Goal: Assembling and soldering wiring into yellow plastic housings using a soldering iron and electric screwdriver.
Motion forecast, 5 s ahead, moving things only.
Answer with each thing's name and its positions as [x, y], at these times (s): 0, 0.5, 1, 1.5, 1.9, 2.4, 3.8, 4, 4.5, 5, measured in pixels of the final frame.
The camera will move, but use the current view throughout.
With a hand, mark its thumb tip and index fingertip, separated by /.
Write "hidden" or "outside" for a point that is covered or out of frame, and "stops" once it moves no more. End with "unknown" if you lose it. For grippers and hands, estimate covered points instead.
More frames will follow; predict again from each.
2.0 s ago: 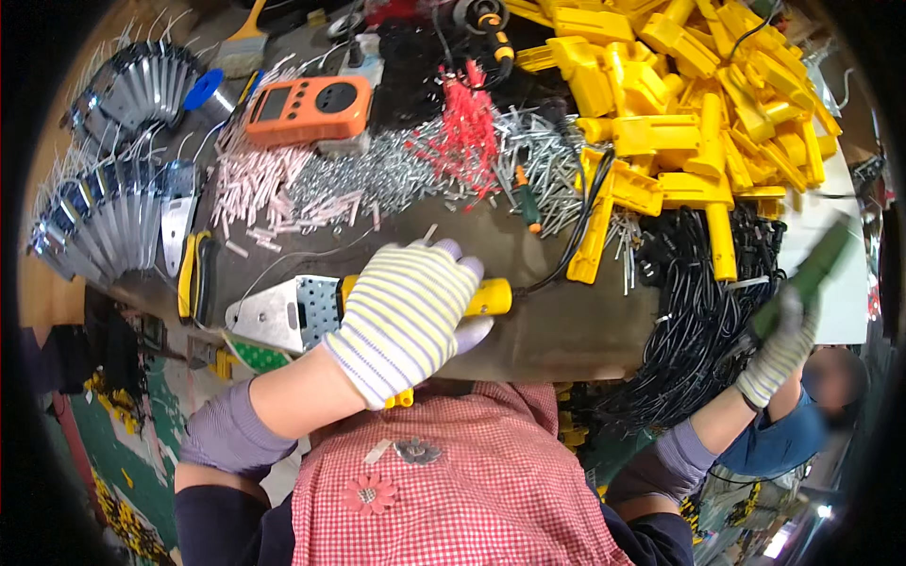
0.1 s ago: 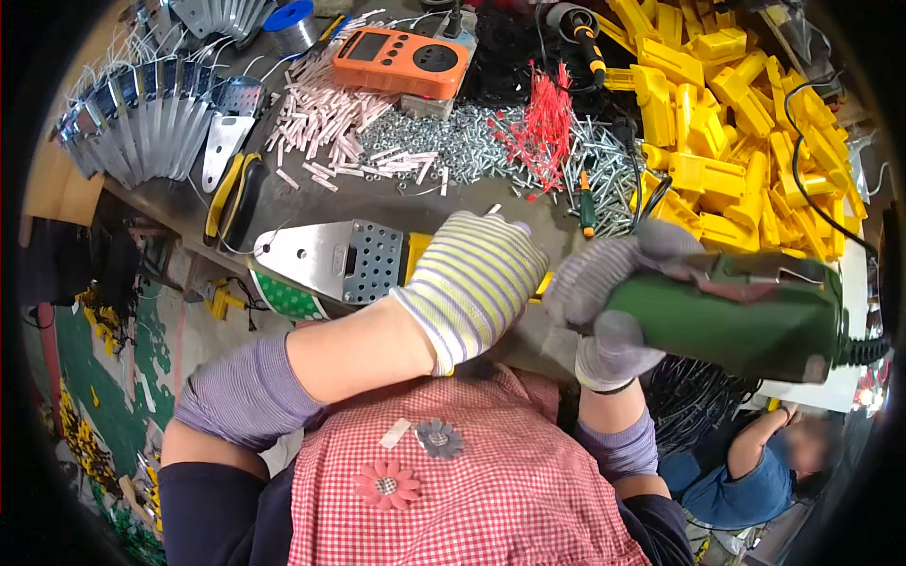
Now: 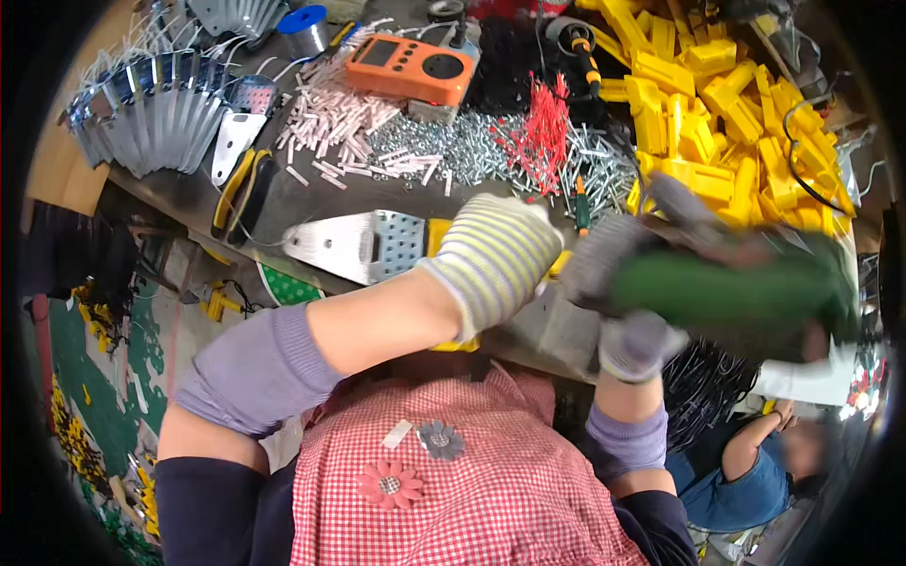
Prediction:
green electric screwdriver: [725, 290] [680, 365] [701, 421] [603, 379] [687, 199] [659, 232] [647, 338] [641, 333] [638, 324] [635, 321]
assembled yellow pipe welder with cord: [436, 243] [484, 284] [481, 269] [483, 272] [503, 334] [503, 339] [476, 311] [476, 311] [481, 308] [481, 302]
left hand: [525, 267]/[523, 240] [492, 247]/[518, 214] [447, 284]/[496, 229] [445, 286]/[499, 228] [482, 331]/[525, 302] [473, 348]/[521, 310] [484, 226]/[478, 217] [455, 229]/[460, 220] [428, 327]/[429, 316] [431, 306]/[430, 264]
right hand: [649, 365]/[659, 231] [543, 407]/[566, 311] [619, 432]/[582, 355] [514, 434]/[521, 345] [686, 351]/[630, 119] [559, 287]/[566, 214] [717, 344]/[700, 307] [715, 336]/[696, 300] [718, 323]/[696, 299] [715, 319]/[690, 280]

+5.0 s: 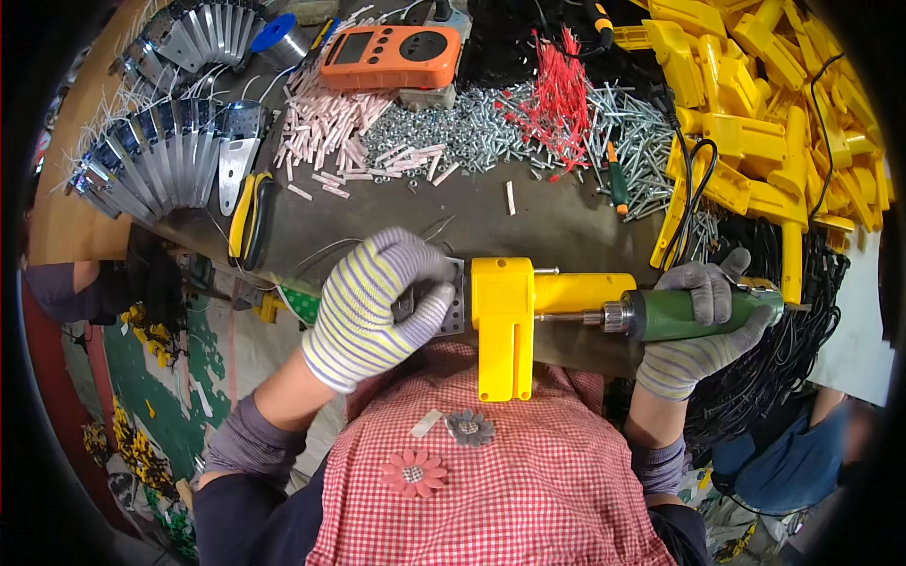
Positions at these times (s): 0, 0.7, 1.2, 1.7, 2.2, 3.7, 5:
green electric screwdriver: [682, 313] [667, 317] [669, 320] [663, 321] [668, 319] [664, 321] [705, 295]
assembled yellow pipe welder with cord: [503, 304] [496, 308] [492, 304] [492, 304] [495, 305] [490, 304] [511, 325]
left hand: [449, 313]/[442, 269] [451, 340]/[490, 260] [417, 192]/[400, 181] [406, 294]/[407, 288] [445, 333]/[427, 328] [443, 332]/[445, 312] [425, 232]/[430, 226]
right hand: [772, 309]/[745, 264] [774, 317]/[742, 272] [769, 328]/[741, 261] [766, 321]/[735, 260] [766, 313]/[732, 282] [761, 322]/[731, 291] [793, 293]/[767, 246]

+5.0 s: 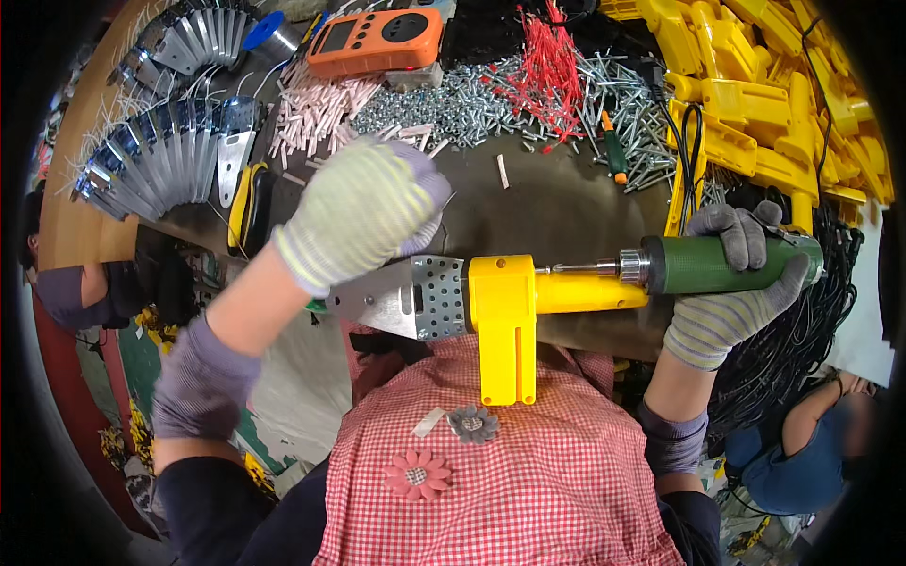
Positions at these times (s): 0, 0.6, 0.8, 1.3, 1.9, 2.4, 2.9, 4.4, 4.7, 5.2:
green electric screwdriver: [711, 265] [690, 260] [688, 261] [685, 258] [683, 256] [687, 256] [850, 311] [824, 254] stops
assembled yellow pipe welder with cord: [504, 303] [500, 309] [500, 308] [500, 308] [496, 308] [479, 305] [474, 304] [375, 177] stops
green sticker sheet: [293, 293] [293, 293] [293, 293] [293, 293] [293, 293] [293, 293] [293, 293] [293, 293] [293, 293] [299, 311]
left hand: [411, 212]/[415, 204] [438, 303]/[423, 287] [436, 301]/[422, 287] [452, 305]/[438, 282] [452, 314]/[444, 275] [433, 298]/[438, 272] [406, 283]/[408, 268] [321, 211]/[311, 185] [255, 277]/[249, 264] [348, 323]/[353, 297]
right hand: [806, 260]/[774, 208] [777, 240]/[758, 205] [771, 239]/[754, 205] [767, 234]/[751, 197] [758, 224]/[746, 192] [744, 232]/[739, 215] [876, 296]/[840, 258] [408, 18]/[401, 7] [403, 12]/[364, 4] [340, 317]/[332, 299]

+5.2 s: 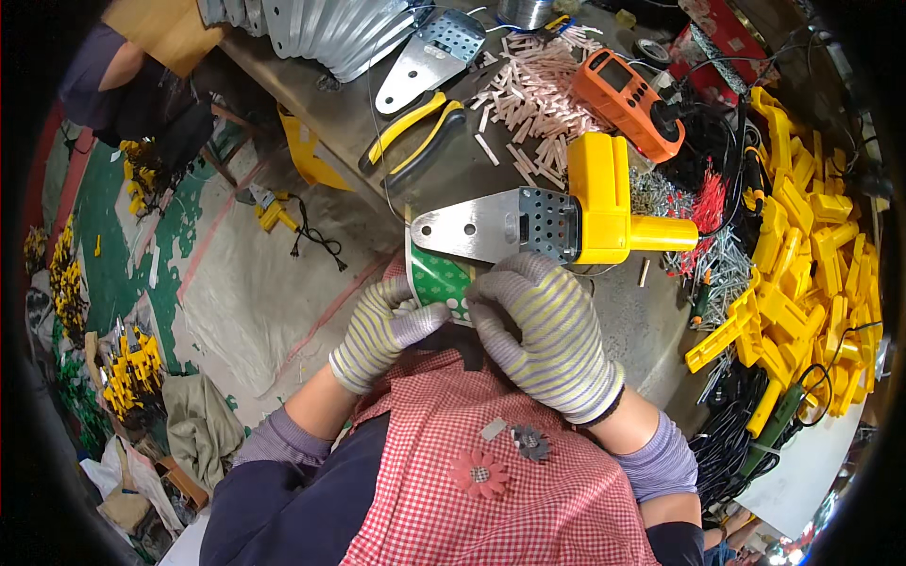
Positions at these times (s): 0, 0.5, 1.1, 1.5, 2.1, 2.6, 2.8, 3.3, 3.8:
assembled yellow pipe welder with cord: [602, 224] [602, 224] [602, 224] [602, 224] [587, 225] [343, 319] [330, 286] [286, 217] [316, 228]
left hand: [444, 311]/[452, 287] [448, 303]/[454, 278] [447, 306]/[453, 284] [444, 314]/[444, 290] [536, 280]/[563, 160] [319, 258]/[327, 177] [263, 230]/[268, 219] [245, 221]/[248, 212] [411, 77]/[377, 53]
right hand: [480, 314]/[486, 293] [466, 301]/[480, 288] [472, 307]/[480, 296] [510, 283]/[517, 276] [633, 209]/[635, 178] [453, 467]/[352, 298] [483, 374]/[454, 297] [724, 208]/[733, 204] [654, 356]/[671, 350]

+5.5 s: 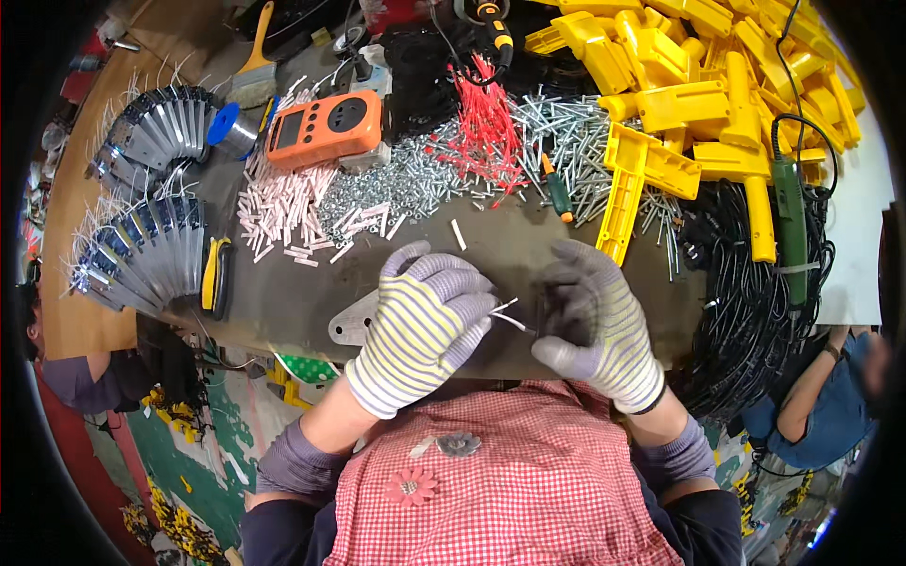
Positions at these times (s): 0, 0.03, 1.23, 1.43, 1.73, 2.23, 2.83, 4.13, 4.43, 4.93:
metal heating plate with white wires: [371, 318] [372, 318] [384, 332] [384, 333] [381, 334] [410, 341] [449, 349] [449, 349] [449, 349] [445, 341]
yellow plastic handle housing: hidden hidden hidden hidden hidden [575, 191] [537, 260] [499, 249] [485, 249] [454, 346]
black spacer ring: [563, 307] [536, 315] hidden hidden hidden hidden hidden hidden hidden hidden
long silver screw: hidden hidden hidden hidden hidden hidden hidden [640, 253] [522, 261] hidden
left hand: [479, 323]/[488, 299] [481, 325]/[489, 301] [484, 363]/[483, 279] [483, 360]/[486, 280] [480, 360]/[484, 276] [532, 280]/[496, 179] [489, 321]/[482, 238] [464, 314]/[438, 235] [479, 310]/[450, 227] [421, 277]/[410, 161]
right hand: [536, 349]/[556, 252] [531, 358]/[555, 251] [608, 279]/[608, 275] [730, 134]/[724, 93] [746, 117]/[721, 49] [602, 282]/[591, 229] [648, 310]/[650, 285] [629, 258]/[645, 242] [536, 263]/[555, 245] [557, 364]/[525, 342]

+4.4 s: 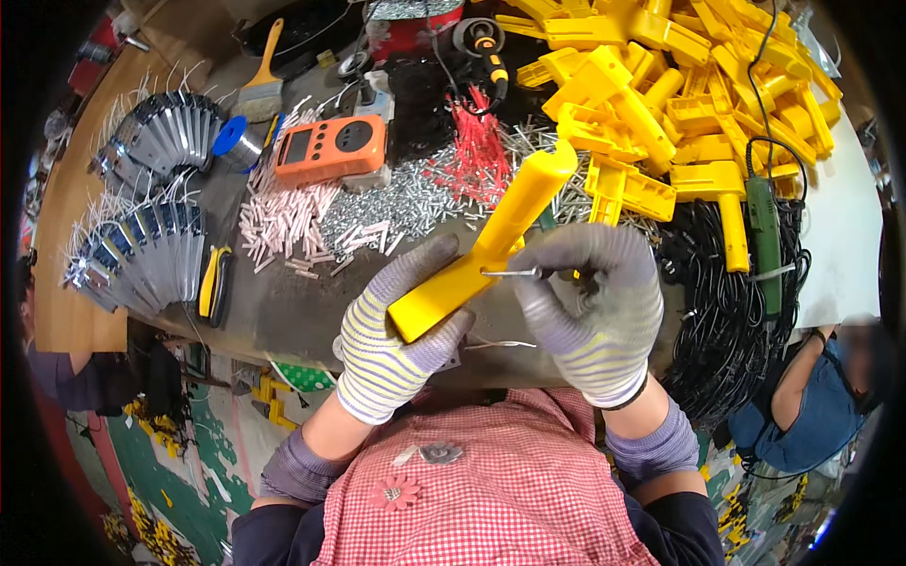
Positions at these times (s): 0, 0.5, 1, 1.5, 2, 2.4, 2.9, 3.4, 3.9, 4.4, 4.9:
green electric screwdriver: [766, 243] [766, 243] [766, 243] [766, 243] [766, 243] [766, 243] [758, 232] [671, 280] [638, 281] stops
metal heating plate with white wires: [442, 354] [438, 350] [434, 346] [434, 346] [432, 342] [428, 325] [425, 324] [434, 332] [434, 339] [408, 340] [402, 344]
yellow plastic handle housing: [474, 266] [448, 352] [515, 315] [485, 308] [481, 304] [466, 311] [470, 311] stops
long silver screw: [510, 273] hidden hidden hidden hidden hidden [510, 341] [518, 342] hidden hidden hidden
left hand: [468, 322]/[442, 245] [422, 286]/[410, 183] [471, 374]/[469, 255] [471, 373]/[467, 257] [468, 374]/[465, 257] [454, 370]/[470, 236] [454, 367]/[474, 243] [466, 368]/[492, 244] [467, 371]/[490, 247] [418, 339]/[397, 274] [385, 267]/[377, 266]
right hand: [522, 276]/[539, 258] [543, 368]/[514, 347] [566, 344]/[553, 317] [529, 342]/[523, 305] [518, 338]/[508, 295] [508, 345]/[502, 303] [754, 266]/[778, 226] [757, 265]/[718, 223] [724, 260]/[685, 227] stops

